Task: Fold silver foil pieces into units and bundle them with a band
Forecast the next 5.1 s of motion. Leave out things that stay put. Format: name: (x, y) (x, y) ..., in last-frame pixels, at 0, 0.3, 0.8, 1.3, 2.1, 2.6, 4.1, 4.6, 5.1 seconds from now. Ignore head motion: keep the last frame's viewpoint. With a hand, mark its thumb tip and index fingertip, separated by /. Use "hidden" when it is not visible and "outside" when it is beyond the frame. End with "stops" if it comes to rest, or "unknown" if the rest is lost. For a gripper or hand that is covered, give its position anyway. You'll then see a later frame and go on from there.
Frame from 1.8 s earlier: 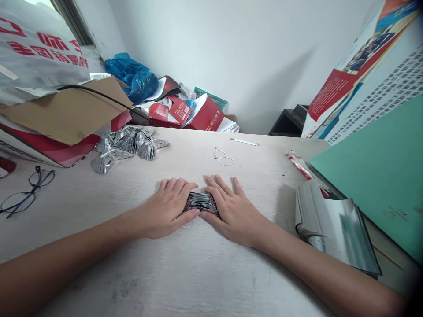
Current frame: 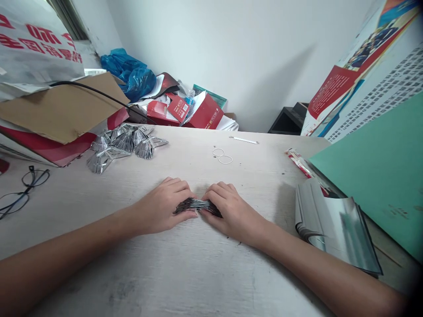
left hand: (196, 214)/(195, 203) (192, 218)/(197, 204) (188, 219)/(189, 196) (187, 217)/(185, 201) (181, 204)/(186, 204) (191, 219)/(191, 208) (190, 211)/(189, 201) (190, 212)/(189, 203) (188, 211)/(189, 208)
right hand: (202, 210)/(205, 207) (203, 213)/(203, 207) (204, 211)/(204, 205) (208, 214)/(187, 197) (210, 212)/(187, 193) (208, 213)/(190, 196) (206, 213)/(198, 204) (207, 214)/(197, 200) (205, 213)/(198, 190)

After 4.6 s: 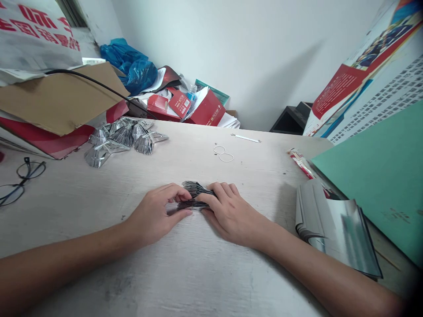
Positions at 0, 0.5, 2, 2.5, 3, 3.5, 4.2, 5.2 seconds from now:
left hand: (189, 209)/(189, 200) (187, 209)/(188, 206) (193, 211)/(191, 176) (196, 213)/(203, 183) (195, 207)/(202, 197) (193, 204)/(200, 187) (197, 210)/(193, 181) (195, 211)/(195, 185)
right hand: (206, 212)/(197, 198) (205, 211)/(198, 187) (206, 211)/(196, 192) (206, 211)/(196, 192) (206, 208)/(204, 190) (203, 209)/(209, 183) (203, 209)/(207, 184) (203, 212)/(205, 187)

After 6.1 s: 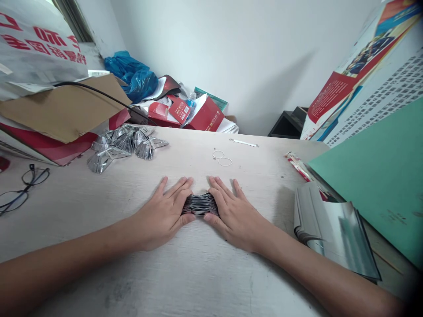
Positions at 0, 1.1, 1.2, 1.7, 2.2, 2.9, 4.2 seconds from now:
stack of folded silver foil pieces: (200, 204) (199, 209) (198, 211) (199, 216) (203, 217) (202, 217) (215, 195)
pale rubber band: (224, 161) (224, 161) (224, 161) (224, 161) (224, 161) (227, 165) (187, 159)
left hand: (194, 215)/(194, 197) (195, 216)/(196, 207) (195, 216)/(195, 210) (193, 217)/(197, 217) (195, 212)/(201, 201) (228, 168)/(226, 168) (195, 161)/(199, 153)
right hand: (204, 217)/(205, 196) (203, 214)/(207, 214) (203, 215)/(207, 215) (200, 223)/(202, 217) (203, 227)/(208, 223) (203, 228)/(210, 225) (212, 198)/(213, 203)

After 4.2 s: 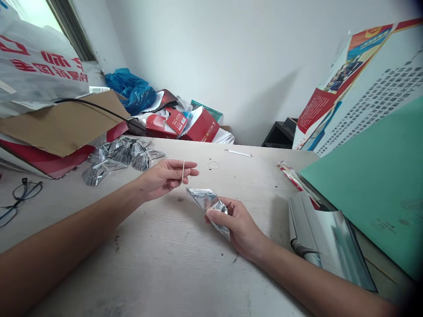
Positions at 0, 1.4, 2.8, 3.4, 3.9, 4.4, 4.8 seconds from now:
stack of folded silver foil pieces: (210, 208) (204, 209) (202, 216) (201, 216) (205, 214) (208, 210) (210, 210)
pale rubber band: (183, 172) (199, 203) (204, 220) (202, 221) (208, 215) (212, 216) (212, 217)
left hand: (190, 173)/(195, 166) (203, 230)/(214, 192) (205, 243)/(214, 213) (201, 246)/(210, 210) (204, 243)/(220, 201) (214, 239)/(221, 209) (211, 230)/(209, 220)
right hand: (206, 211)/(209, 216) (203, 215)/(206, 219) (200, 226)/(194, 220) (203, 231)/(198, 223) (205, 225)/(197, 217) (208, 223)/(198, 217) (212, 216)/(208, 222)

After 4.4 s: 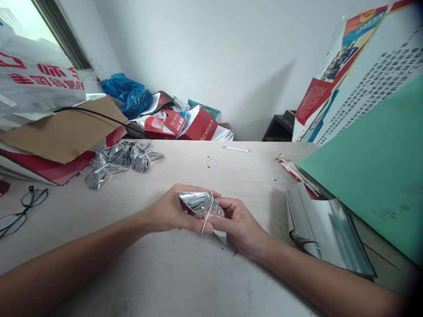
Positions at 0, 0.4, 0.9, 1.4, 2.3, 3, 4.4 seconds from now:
stack of folded silver foil pieces: (205, 206) (206, 206) (212, 198) (218, 186) (211, 186) (219, 184) (203, 210)
pale rubber band: (208, 212) (208, 213) (208, 204) (214, 204) (216, 211) (203, 193) (205, 211)
left hand: (210, 233)/(218, 205) (208, 226)/(206, 216) (209, 213)/(206, 214) (203, 222)/(210, 227) (219, 225)/(235, 202) (207, 188)/(207, 176) (210, 241)/(218, 195)
right hand: (204, 218)/(195, 214) (207, 212)/(205, 218) (212, 201)/(205, 199) (217, 186)/(211, 186) (212, 194)/(207, 195) (217, 187)/(214, 188) (207, 214)/(204, 211)

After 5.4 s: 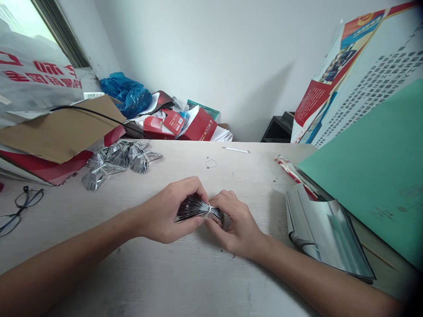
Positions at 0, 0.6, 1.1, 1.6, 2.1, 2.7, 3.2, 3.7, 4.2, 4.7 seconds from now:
stack of folded silver foil pieces: (204, 210) (208, 204) (207, 203) (206, 202) (192, 208) (194, 215) (194, 214) (196, 212) (156, 211) hidden
pale rubber band: (209, 210) (212, 203) (209, 201) (208, 202) (193, 199) (194, 207) (194, 208) (196, 210) hidden hidden
left hand: (199, 218)/(205, 205) (204, 208)/(211, 199) (209, 197)/(202, 189) (208, 198)/(203, 186) (192, 199)/(201, 179) (188, 237)/(198, 186) (191, 231)/(198, 187) (192, 224)/(201, 197) (148, 212)/(145, 215) (119, 175)/(105, 181)
right hand: (205, 219)/(206, 216) (206, 212)/(211, 212) (201, 217)/(204, 188) (206, 214)/(203, 191) (206, 212)/(202, 193) (195, 227)/(196, 194) (195, 228)/(197, 198) (209, 203)/(206, 195) stops

